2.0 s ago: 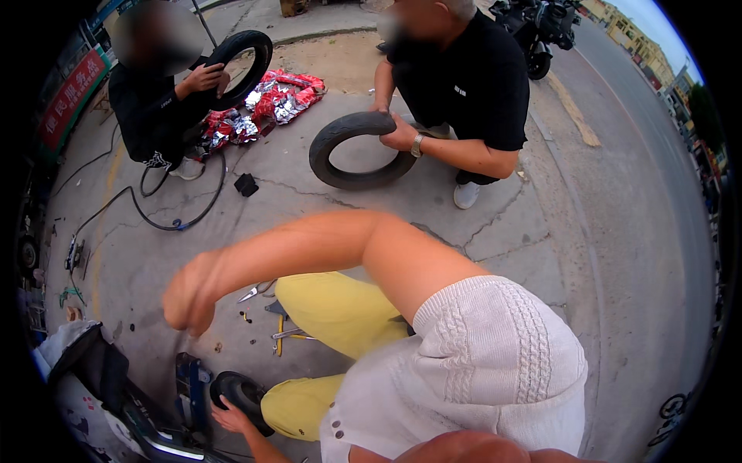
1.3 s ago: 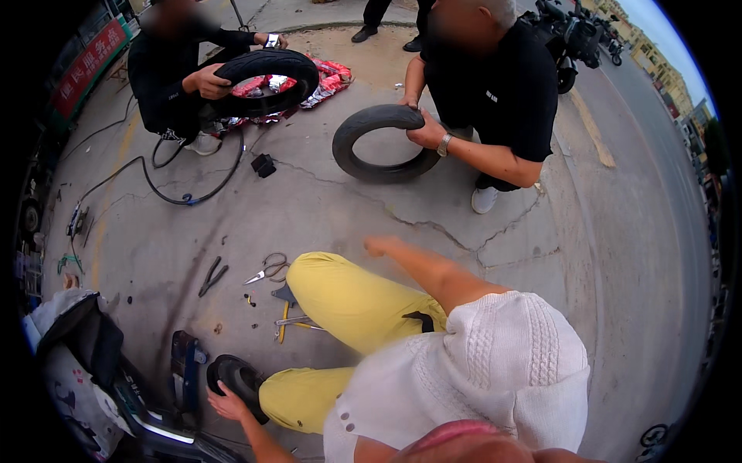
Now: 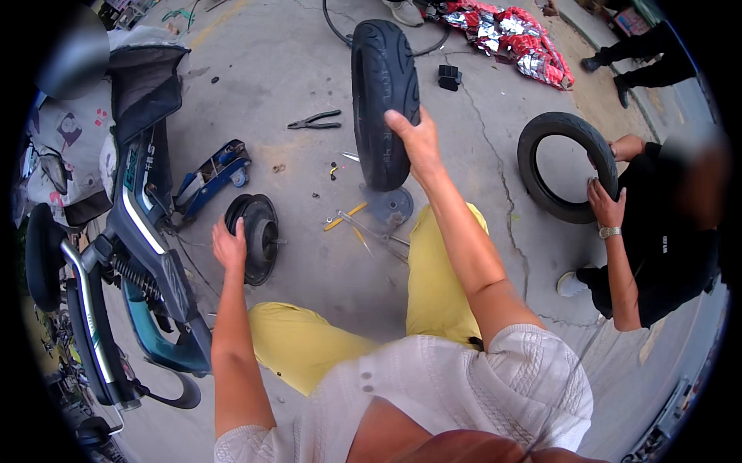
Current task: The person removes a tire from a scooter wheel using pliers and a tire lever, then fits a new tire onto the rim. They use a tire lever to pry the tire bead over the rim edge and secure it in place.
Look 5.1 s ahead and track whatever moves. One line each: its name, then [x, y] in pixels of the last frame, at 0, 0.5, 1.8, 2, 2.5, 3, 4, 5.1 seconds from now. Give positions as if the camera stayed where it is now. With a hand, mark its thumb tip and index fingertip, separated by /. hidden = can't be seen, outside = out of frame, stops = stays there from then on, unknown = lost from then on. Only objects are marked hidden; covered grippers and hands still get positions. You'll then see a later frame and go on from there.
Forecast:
new black treaded tire: [385, 104] [400, 145] [411, 139] [451, 130] [464, 132] [433, 133] [243, 302] [273, 267]
black scooter wheel rim with hub motor: [253, 238] [243, 242] [295, 240] [295, 240] [262, 255] [230, 281] [210, 293] [221, 297]
left hand: [240, 220]/[221, 215] [245, 235]/[219, 222] [298, 184]/[286, 170] [264, 209]/[252, 190] [245, 295]/[223, 261] [238, 251]/[220, 239] [255, 239]/[233, 231] [250, 248]/[226, 230]
right hand: [387, 114]/[392, 103] [468, 121]/[446, 115] [482, 148]/[459, 137] [482, 139]/[475, 127] [502, 108]/[491, 111] [453, 94]/[443, 99] [292, 205]/[284, 233] [286, 163]/[278, 177]

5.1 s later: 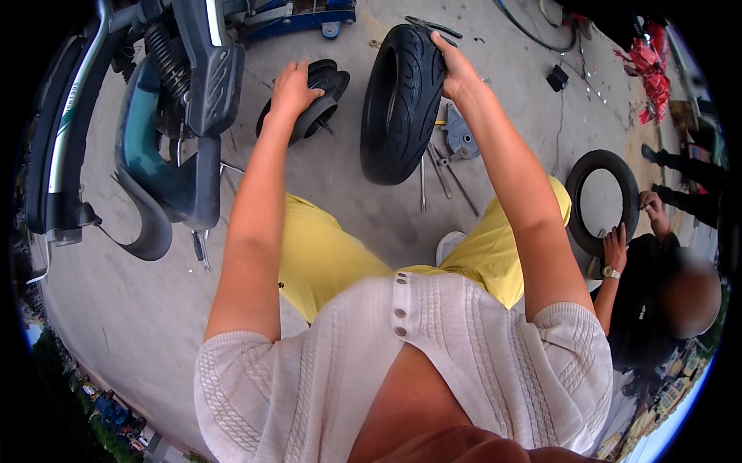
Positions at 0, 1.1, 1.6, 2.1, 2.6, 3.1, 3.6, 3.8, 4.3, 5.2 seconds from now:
new black treaded tire: [402, 104] [425, 92] [411, 68] [411, 90] [379, 91] [378, 92] [393, 93] [389, 99] [398, 89] [376, 82]
black scooter wheel rim with hub motor: [308, 101] [380, 74] [332, 48] [322, 46] [309, 57] [309, 61] [310, 70] [311, 72] [324, 30] [331, 30]
left hand: [318, 91]/[304, 60] [312, 77]/[294, 59] [318, 83]/[306, 62] [318, 88]/[306, 66] [318, 102]/[304, 79] [326, 102]/[315, 77] [309, 121]/[300, 95] [307, 124]/[296, 99] [316, 85]/[292, 70] [332, 56]/[312, 64]
right hand: [432, 35]/[413, 41] [422, 22]/[411, 31] [422, 14]/[414, 33] [450, 63]/[444, 76] [391, 81]/[407, 82] [391, 92]/[408, 92] [409, 92]/[429, 89] [394, 102]/[422, 101] [418, 65]/[417, 89] [416, 66]/[402, 87]

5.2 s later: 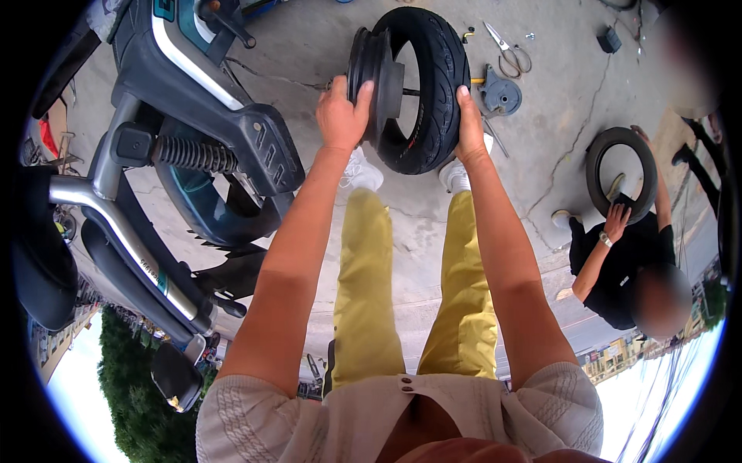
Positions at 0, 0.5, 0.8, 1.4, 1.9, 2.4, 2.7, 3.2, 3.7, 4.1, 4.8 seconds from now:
new black treaded tire: [420, 90] [417, 85] [415, 83] [416, 83] [406, 95] [394, 116] [388, 108] [377, 108] [405, 105] [414, 102] [418, 94]
black scooter wheel rim with hub motor: [376, 88] [382, 79] [384, 79] [378, 76] [373, 90] [365, 117] [354, 107] [344, 100] [375, 94] [387, 92] [385, 81]
left hand: [374, 85]/[349, 85] [369, 57]/[363, 56] [376, 61]/[366, 52] [389, 70]/[377, 58] [377, 105]/[362, 86] [378, 81]/[358, 94] [351, 129]/[337, 148] [342, 123]/[326, 112] [390, 94]/[373, 78] [408, 85]/[395, 68] [392, 110]/[373, 111]
right hand: [464, 86]/[445, 86] [460, 71]/[445, 71] [453, 70]/[438, 73] [452, 76]/[435, 79] [438, 110]/[428, 104] [427, 66]/[409, 74] [407, 126]/[391, 110] [401, 97]/[366, 111] [440, 96]/[412, 101] [456, 102]/[429, 102] [461, 106]/[424, 101]

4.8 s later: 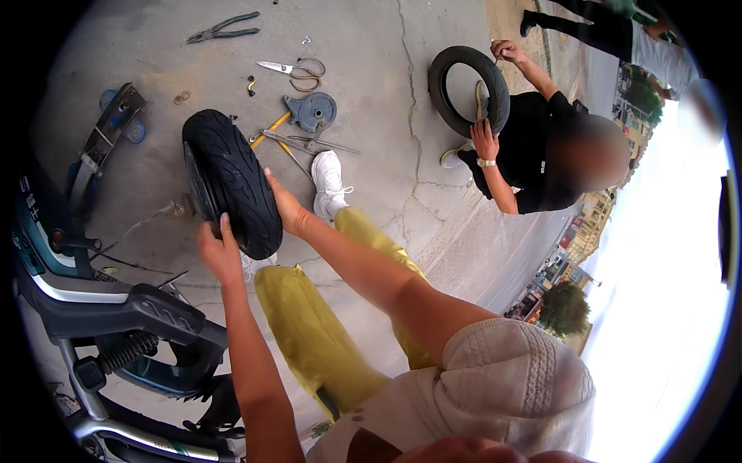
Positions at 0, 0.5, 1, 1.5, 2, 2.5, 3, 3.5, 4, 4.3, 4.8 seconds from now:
new black treaded tire: [234, 184] [213, 197] [230, 185] [231, 181] [228, 176] [224, 172] [216, 177] [233, 170] [232, 171] [231, 171] [193, 170]
black scooter wheel rim with hub motor: [204, 194] [180, 207] [203, 194] [209, 190] [204, 181] [193, 172] [179, 175] [206, 177] [206, 177] [205, 175] [162, 163]
left hand: [224, 215]/[214, 223] [198, 224]/[196, 236] [222, 173]/[201, 163] [234, 167]/[216, 156] [229, 150]/[210, 142] [200, 199]/[188, 204] [185, 189]/[180, 207] [230, 157]/[207, 144] [235, 153]/[216, 138] [232, 147]/[214, 133] [208, 209]/[161, 172]
right hand: [271, 167]/[245, 182] [232, 170]/[214, 188] [267, 161]/[246, 168] [275, 160]/[256, 164] [276, 144]/[246, 153] [261, 151]/[225, 164] [232, 150]/[206, 166] [267, 149]/[247, 154] [275, 149]/[256, 150] [273, 143]/[252, 144] [216, 130]/[186, 134]

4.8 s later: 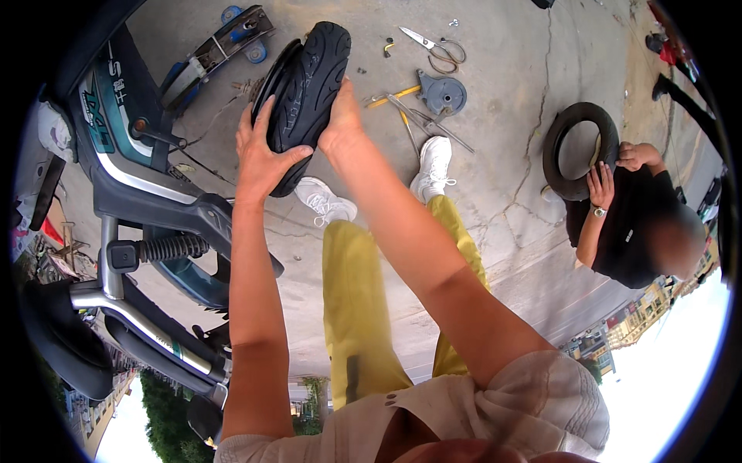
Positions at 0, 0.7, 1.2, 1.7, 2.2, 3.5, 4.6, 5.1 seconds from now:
new black treaded tire: [306, 108] [271, 89] [266, 89] [257, 95] [255, 91] [248, 89] [240, 92] [247, 95]
black scooter wheel rim with hub motor: [275, 90] [283, 94] [277, 93] [269, 98] [266, 89] [258, 85] [251, 82] [259, 86]
long steel tire lever: [448, 132] [433, 125] [458, 149] [389, 162] [298, 113] [292, 104] [282, 121] [246, 113]
left hand: [309, 150]/[271, 98] [221, 102]/[207, 96] [215, 101]/[200, 96] [227, 121]/[191, 110] [211, 91]/[182, 98] [199, 91]/[171, 97] [182, 84]/[163, 93] [193, 81]/[179, 88]
right hand: [341, 77]/[308, 71] [451, 137]/[449, 135] [475, 174]/[474, 170] [404, 187]/[404, 188] [315, 137]/[317, 150] [288, 112]/[292, 118] [266, 126]/[276, 136] [260, 128]/[269, 139]

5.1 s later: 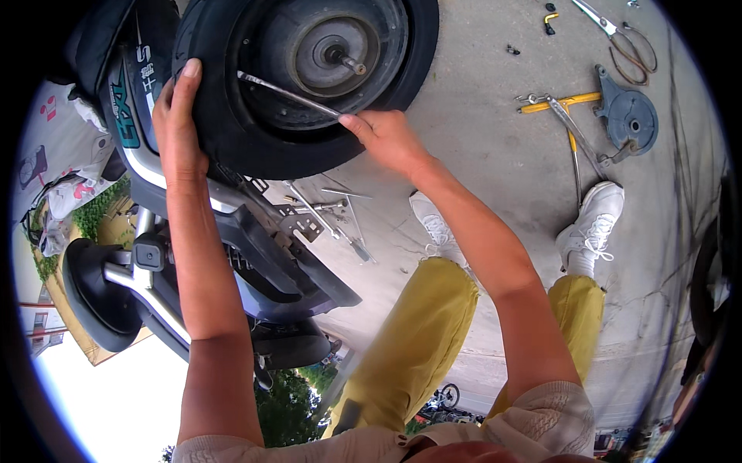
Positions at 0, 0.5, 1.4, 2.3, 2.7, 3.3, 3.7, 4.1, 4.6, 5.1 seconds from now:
new black treaded tire: [307, 69] [304, 76] [339, 61] [354, 64] [352, 72] [357, 99] [351, 51] [335, 54] [326, 65] [316, 76]
black scooter wheel rim with hub motor: [327, 56] [324, 62] [366, 65] [342, 66] [335, 71] [326, 75] [361, 66] [353, 65] [345, 75] [337, 84]
long steel tire lever: [298, 98] [296, 104] [364, 131] [456, 206] [456, 222] [403, 309] [452, 201] [667, 94] [666, 110] [666, 110]
flat steel tire lever: [577, 138] [577, 138] [577, 138] [577, 138] [577, 138] [577, 138] [577, 138] [577, 138] [575, 135] [499, 101]
left hand: [191, 63]/[203, 68] [191, 68]/[203, 71] [230, 51]/[257, 52] [299, 94]/[296, 83] [308, 101]/[311, 87] [339, 99]/[356, 116] [256, 49]/[279, 58] [207, 26]/[237, 49] [182, 60]/[230, 64] [228, 101]/[238, 68]
right hand: [344, 118]/[364, 135] [344, 124]/[361, 135] [409, 161]/[418, 177] [494, 247]/[507, 259] [499, 286]/[517, 298] [468, 380]/[474, 394] [529, 294]/[532, 288] [669, 140]/[666, 151] [584, 155]/[586, 150] [517, 154]/[523, 144]

